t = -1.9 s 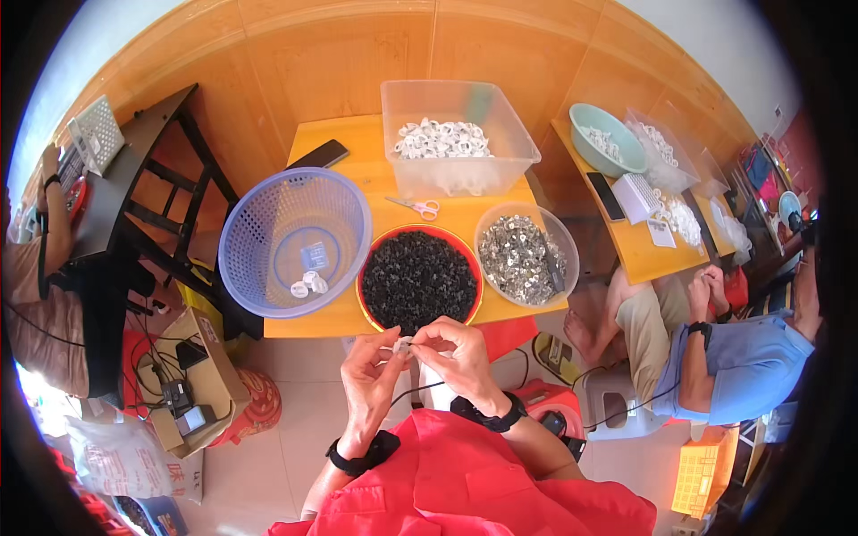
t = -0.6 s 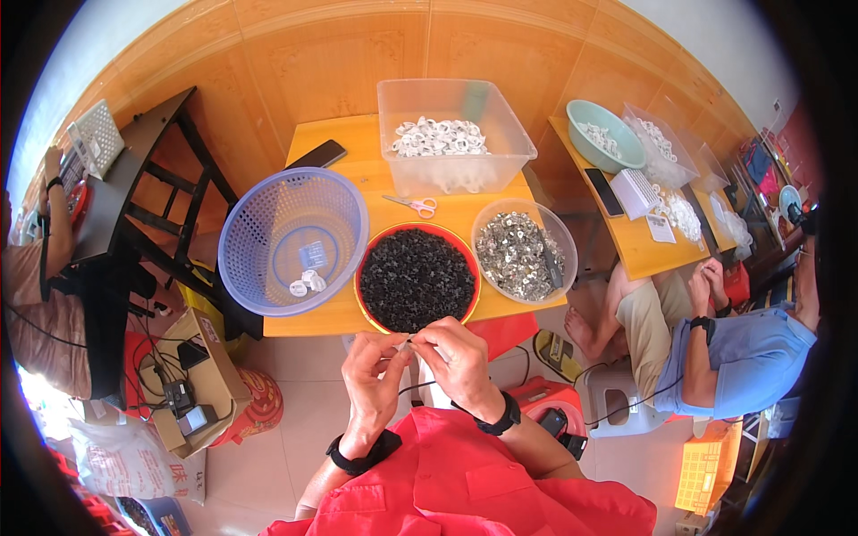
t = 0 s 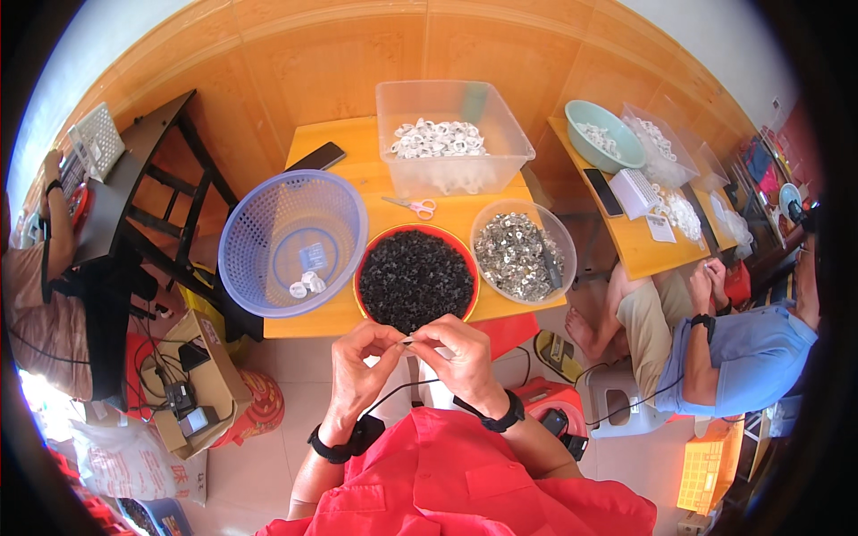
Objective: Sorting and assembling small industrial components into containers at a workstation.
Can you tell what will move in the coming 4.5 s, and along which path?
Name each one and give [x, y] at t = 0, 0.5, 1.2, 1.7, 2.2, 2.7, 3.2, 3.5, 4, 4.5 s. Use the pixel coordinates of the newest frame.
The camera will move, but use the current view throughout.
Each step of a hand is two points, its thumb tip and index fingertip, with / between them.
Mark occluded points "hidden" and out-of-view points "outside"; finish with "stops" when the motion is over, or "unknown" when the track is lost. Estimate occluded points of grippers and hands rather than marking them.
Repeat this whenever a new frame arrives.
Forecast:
white plastic ring socket: [406, 342] [405, 344] [411, 342] [414, 348] [407, 345] [398, 346] [382, 338] [383, 335] [376, 333] hidden
left hand: [399, 347]/[403, 339] [395, 348]/[401, 339] [399, 352]/[397, 349] [402, 361]/[400, 357] [396, 357]/[391, 355] [393, 353]/[388, 347] [380, 346]/[371, 344] [381, 343]/[372, 340] [379, 350]/[369, 342] [266, 324]/[266, 319]
right hand: [414, 344]/[420, 337] [411, 348]/[412, 337] [414, 352]/[418, 345] [416, 361]/[426, 348] [409, 358]/[418, 349] [400, 352]/[398, 344] [384, 340]/[381, 329] [384, 339]/[381, 328] [383, 328]/[378, 321] [358, 235]/[349, 222]

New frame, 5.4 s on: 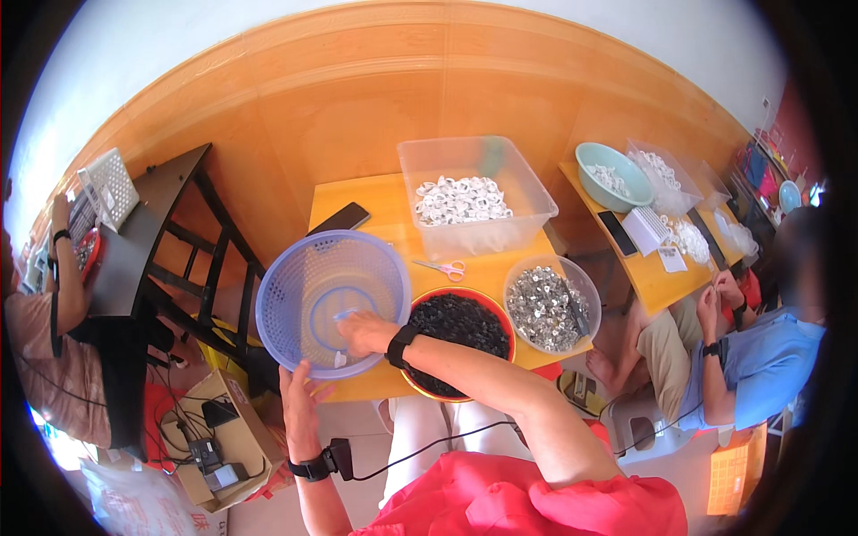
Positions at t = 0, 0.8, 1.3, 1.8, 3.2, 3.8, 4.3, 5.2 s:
white plastic ring socket: hidden hidden [438, 423] [441, 424] [446, 414] [447, 409] [451, 409] [458, 409]
small metal contact: hidden hidden hidden [532, 315] [475, 393] [472, 405] hidden hidden
left hand: [303, 363]/[299, 351] [427, 422]/[434, 415] [433, 420]/[441, 415] [436, 419]/[445, 413] [435, 413]/[450, 399] [449, 424]/[443, 396] [457, 423]/[447, 403] [453, 419]/[455, 402]
right hand: [357, 346]/[350, 338] [432, 438]/[430, 411] [534, 326]/[533, 317] [536, 320]/[534, 319] [488, 392]/[481, 382] [484, 408]/[479, 403] [460, 416]/[459, 411] [469, 417]/[472, 409]

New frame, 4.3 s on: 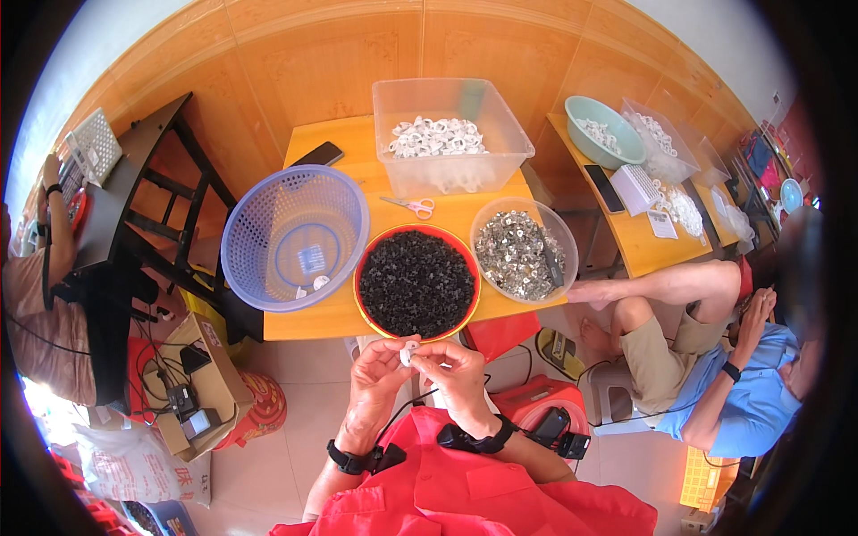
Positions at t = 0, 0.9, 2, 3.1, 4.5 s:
white plastic ring socket: [408, 354] [416, 354] [419, 357] [411, 363] [382, 354]
left hand: [410, 369]/[400, 345] [406, 363]/[409, 345] [409, 362]/[415, 347] [402, 364]/[408, 354] [382, 350]/[383, 344]
right hand: [413, 361]/[413, 355] [423, 363]/[425, 354] [427, 356]/[427, 350] [416, 364]/[415, 357] [431, 288]/[434, 287]

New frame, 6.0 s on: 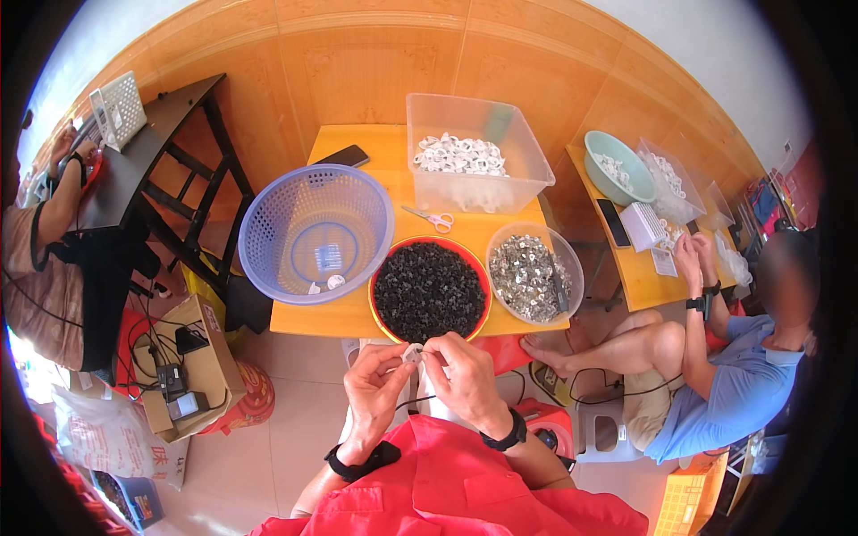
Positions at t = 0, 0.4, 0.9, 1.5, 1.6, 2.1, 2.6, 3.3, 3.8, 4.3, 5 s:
white plastic ring socket: [413, 354] [413, 355] [416, 355] [412, 354] [411, 354] [421, 357] [423, 360] [426, 361] [430, 317] hidden hidden
left hand: [411, 366]/[407, 348] [411, 368]/[409, 352] [416, 367]/[412, 355] [409, 359]/[411, 349] [407, 360]/[411, 351] [412, 354]/[417, 349] [414, 360]/[416, 357] [415, 368]/[413, 365] [404, 355]/[393, 339] [327, 326]/[314, 297] [323, 320]/[324, 294]
right hand: [427, 355]/[433, 352] [427, 356]/[431, 352] [426, 354]/[433, 349] [423, 358]/[431, 351] [423, 360]/[430, 353] [431, 360]/[434, 351] [424, 361]/[429, 359] [426, 373]/[437, 367] [433, 305]/[439, 307] [371, 238]/[365, 231] [342, 284]/[339, 280]

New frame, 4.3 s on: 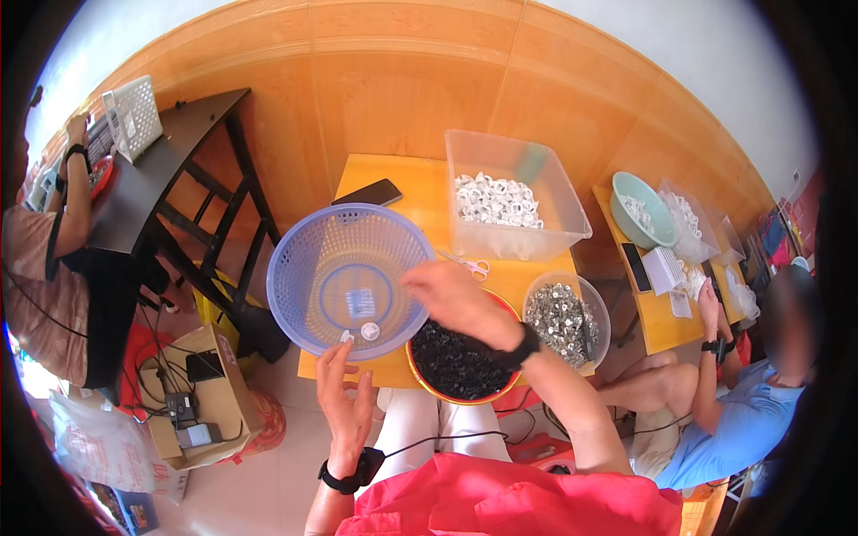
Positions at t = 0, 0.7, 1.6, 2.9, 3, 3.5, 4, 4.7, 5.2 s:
white plastic ring socket: [370, 331] hidden [446, 392] [436, 404] [438, 404] [443, 406] [441, 409] stops
left hand: [365, 377]/[353, 348] [360, 370]/[363, 345] [444, 399]/[443, 375] [440, 398]/[438, 393] [442, 399]/[440, 393] [447, 401]/[446, 394] [445, 405]/[444, 398] [444, 407]/[443, 401] [445, 412]/[443, 407]
right hand: [415, 289]/[409, 282] [375, 328]/[371, 323] [461, 386]/[447, 378] [547, 350]/[548, 345] [547, 349]/[548, 343] [561, 338]/[556, 336] [561, 336]/[558, 331] [567, 331]/[563, 325] [562, 337]/[560, 330]

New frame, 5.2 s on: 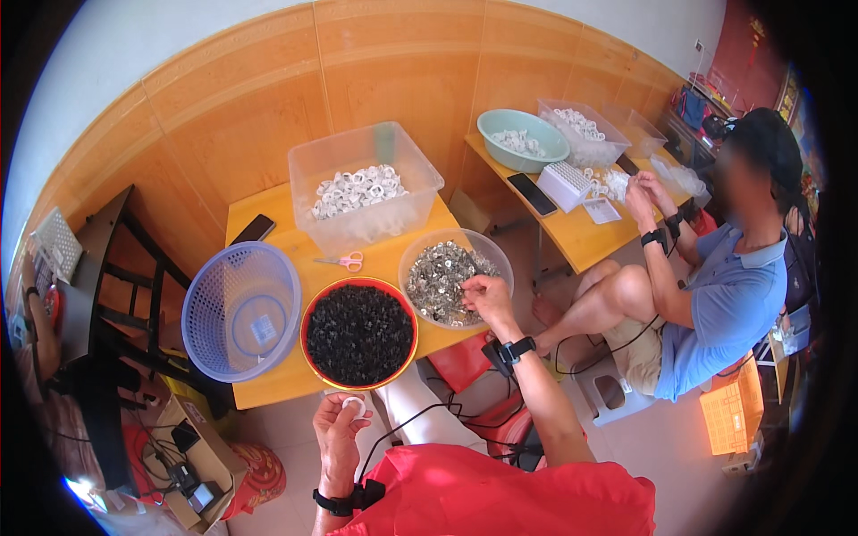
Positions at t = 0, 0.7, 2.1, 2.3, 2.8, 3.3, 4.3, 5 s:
white plastic ring socket: [354, 407] hidden [364, 399] [367, 402] [372, 404] [369, 402] [377, 410] [380, 406]
small metal contact: hidden hidden [396, 368] [386, 388] hidden hidden [383, 403] hidden
right hand: [465, 293]/[462, 287] [453, 289]/[451, 289] [406, 367]/[407, 371] [393, 395]/[398, 390] [376, 395]/[389, 392] [381, 394]/[381, 389] [392, 404]/[394, 398] [392, 413]/[387, 407]

